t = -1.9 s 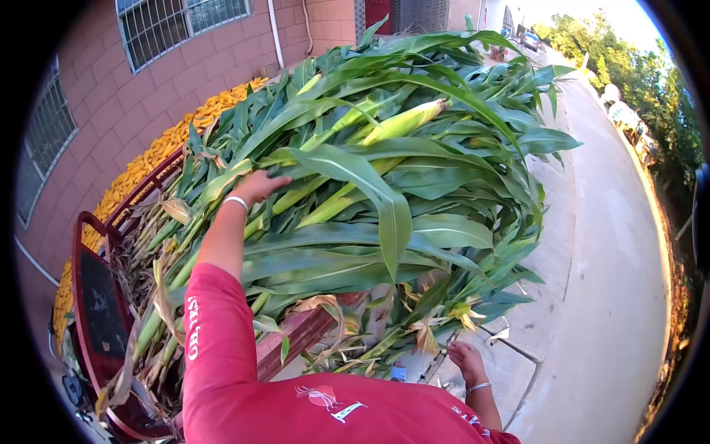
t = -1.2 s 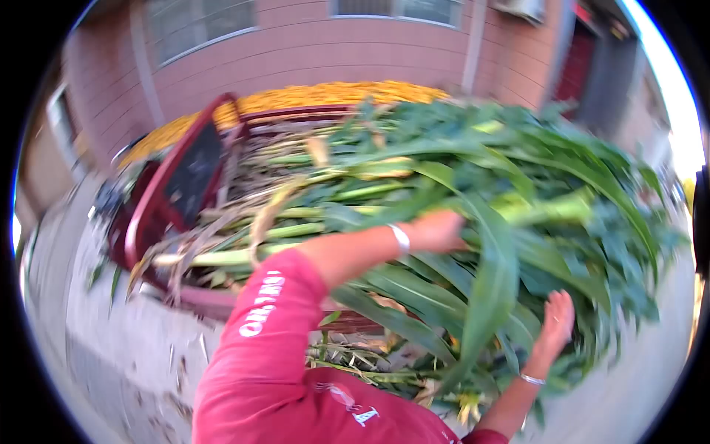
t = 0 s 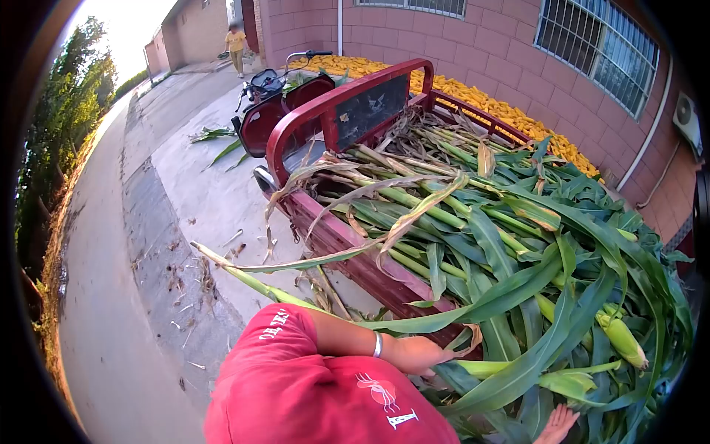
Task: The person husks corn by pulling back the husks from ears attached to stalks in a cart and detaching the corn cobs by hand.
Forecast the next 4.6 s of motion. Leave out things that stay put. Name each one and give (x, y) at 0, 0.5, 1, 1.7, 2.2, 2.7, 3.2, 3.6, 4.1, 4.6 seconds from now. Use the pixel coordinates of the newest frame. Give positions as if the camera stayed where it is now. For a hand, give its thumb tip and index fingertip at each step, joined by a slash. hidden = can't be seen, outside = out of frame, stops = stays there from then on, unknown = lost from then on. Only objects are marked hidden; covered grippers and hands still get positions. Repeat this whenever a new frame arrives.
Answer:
leafy green corn stalk: (494, 370) (468, 369) (504, 396) (507, 337) (500, 333) (500, 318) (487, 313) (490, 321) (467, 298) (459, 265)
ear of corn: (568, 384) (543, 403) (587, 435) (597, 327) (588, 292) (590, 275) (576, 280) (578, 311) (560, 281) (551, 249)
left hand: (431, 374)/(447, 356) (390, 353)/(404, 344) (395, 366)/(406, 364) (591, 275)/(596, 266) (616, 262)/(612, 253) (614, 235)/(613, 255) (572, 209)/(589, 227) (543, 265)/(528, 284) (421, 305)/(419, 306) (416, 287)/(413, 290)
right hand: (579, 408)/(574, 399) (558, 421)/(563, 411) (557, 399)/(585, 400) (559, 308)/(593, 313) (556, 283)/(594, 297) (553, 266)/(588, 278) (574, 255)/(607, 255) (636, 262)/(615, 267) (619, 224)/(599, 233) (602, 207)/(581, 184)

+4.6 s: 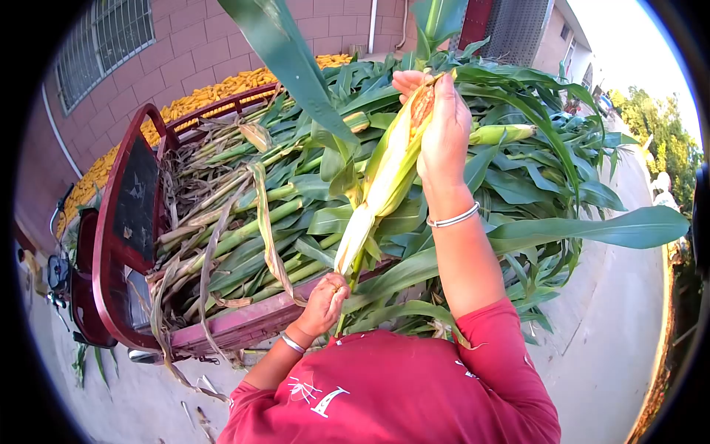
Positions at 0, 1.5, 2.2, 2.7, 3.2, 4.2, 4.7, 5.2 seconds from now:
leafy green corn stalk: (361, 239) (410, 256) (415, 247) (472, 238) (465, 251) (474, 225) (440, 200) (398, 200)
ear of corn: (402, 144) (434, 159) (400, 160) (491, 173) (504, 186) (510, 181) (501, 202) (452, 190)
left hand: (346, 289)/(347, 293) (464, 97)/(449, 102) (403, 81)/(404, 85) (503, 113)/(506, 120) (479, 121)/(487, 132) (478, 129)/(483, 135) (408, 237)/(410, 236) (368, 269)/(371, 269)
right hand: (452, 78)/(410, 73) (469, 118)/(459, 114) (432, 275)/(431, 277) (508, 210)/(527, 189) (495, 200)/(511, 158) (489, 189)/(516, 161) (481, 213)/(500, 181) (453, 208)/(466, 155)

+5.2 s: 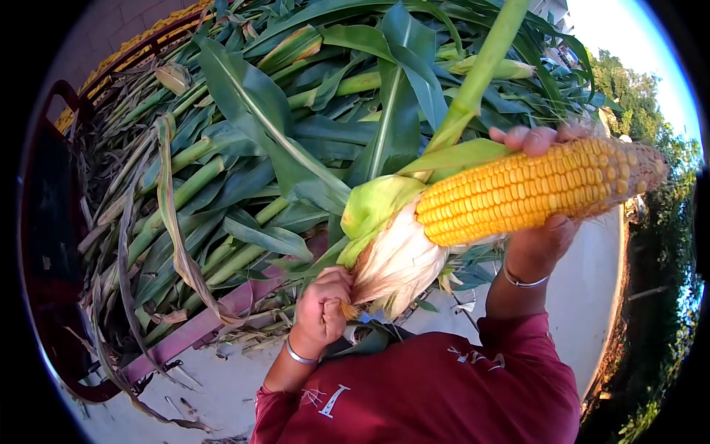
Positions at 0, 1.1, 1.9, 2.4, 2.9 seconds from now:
leafy green corn stalk: (399, 183) (446, 294) (412, 281) (414, 297) (484, 273)
ear of corn: (535, 189) (498, 141) (429, 152) (380, 210) (620, 316)
left hand: (341, 298)/(344, 292) (646, 261)/(657, 158) (480, 40)/(463, 57) (387, 95)/(376, 112) unknown
right hand: (554, 247)/(551, 115) (438, 278)/(445, 189) (398, 248)/(430, 207) (389, 309)/(415, 253) (472, 288)/(472, 270)

